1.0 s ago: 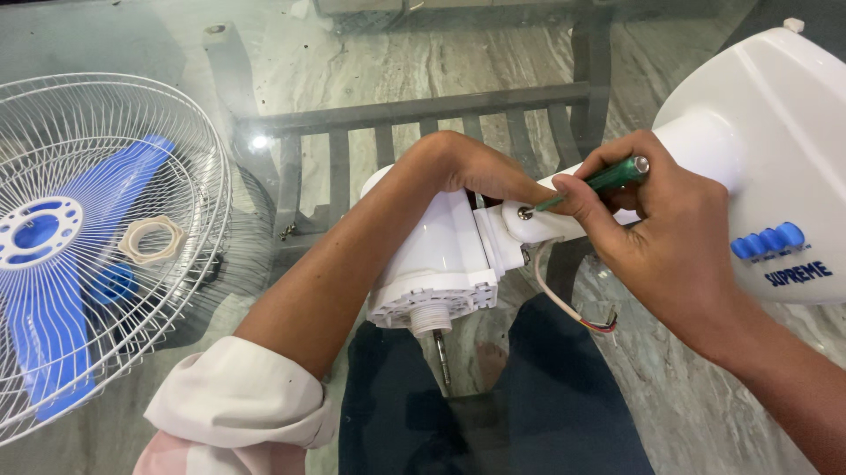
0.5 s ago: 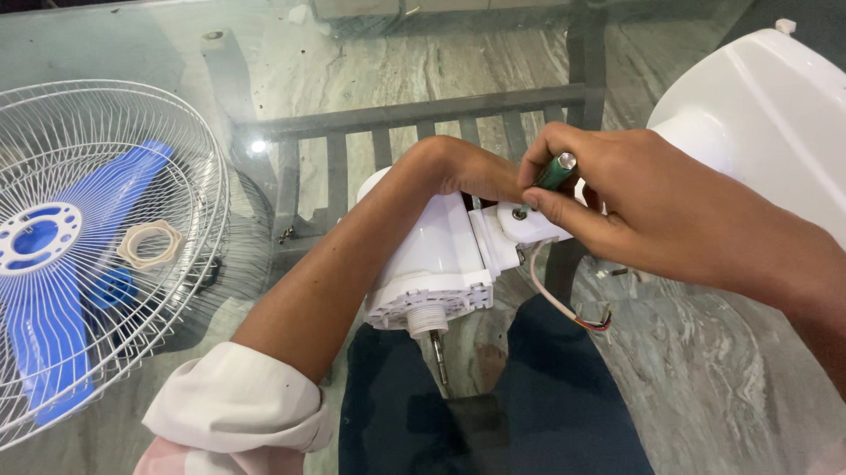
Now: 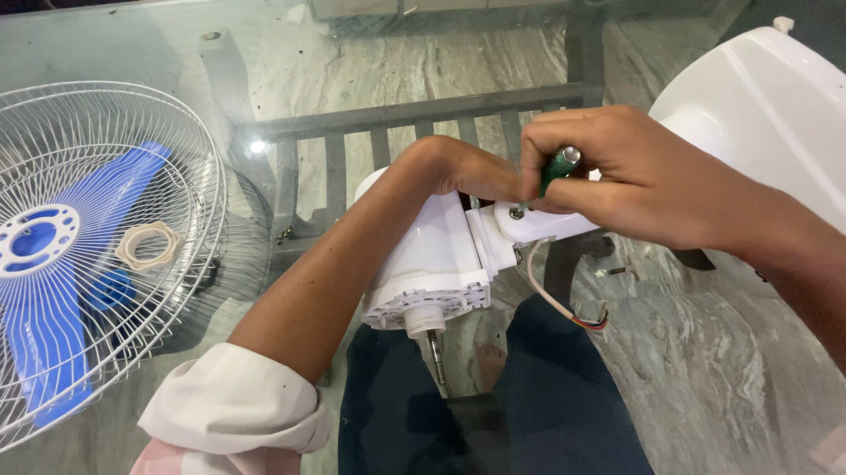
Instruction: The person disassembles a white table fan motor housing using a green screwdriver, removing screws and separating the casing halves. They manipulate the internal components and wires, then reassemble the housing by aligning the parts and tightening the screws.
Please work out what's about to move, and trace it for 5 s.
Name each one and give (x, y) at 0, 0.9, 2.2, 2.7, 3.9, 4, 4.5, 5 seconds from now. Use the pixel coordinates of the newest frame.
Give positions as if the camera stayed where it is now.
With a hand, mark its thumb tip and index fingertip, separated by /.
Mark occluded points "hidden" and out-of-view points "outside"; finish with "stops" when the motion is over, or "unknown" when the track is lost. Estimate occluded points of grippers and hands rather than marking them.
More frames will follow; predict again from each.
white table fan body with motor and base: (549, 224) (559, 217) (547, 195) (548, 182) (554, 221) (554, 221) (554, 231) (547, 229)
green screwdriver: (555, 172) (592, 145) (619, 164) (624, 182) (630, 232) (630, 234) (643, 259) (628, 248)
left hand: (566, 210)/(563, 201) (565, 213)/(522, 227) (493, 275)/(463, 217) (500, 278)/(484, 205) (480, 297)/(507, 206) (478, 298)/(505, 206) (486, 315)/(500, 225) (492, 310)/(472, 234)
right hand: (548, 193)/(537, 196) (556, 172)/(550, 134) (635, 215)/(607, 131) (601, 162)/(620, 105) (621, 182)/(634, 168) (614, 181)/(633, 169) (630, 229)/(651, 195) (613, 229)/(637, 200)

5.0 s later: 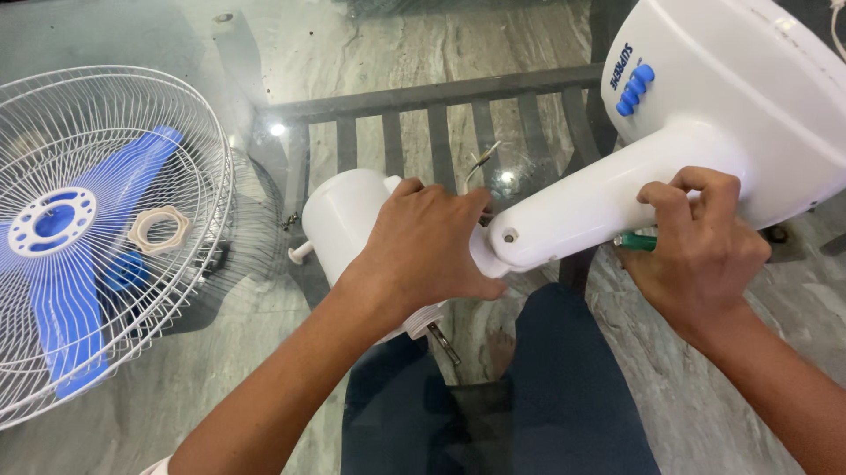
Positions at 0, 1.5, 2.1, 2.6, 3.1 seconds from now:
white table fan body with motor and base: (555, 220) (542, 237) (549, 221) (553, 236) (543, 248)
green screwdriver: (638, 243) (563, 206) (622, 214) (583, 209) (541, 207)
left hand: (494, 300)/(477, 224) (502, 292)/(499, 216) stops
right hand: (624, 223)/(650, 194) (528, 207)/(534, 203) (612, 221)/(597, 215) (557, 219)/(556, 208) (515, 217)/(524, 205)

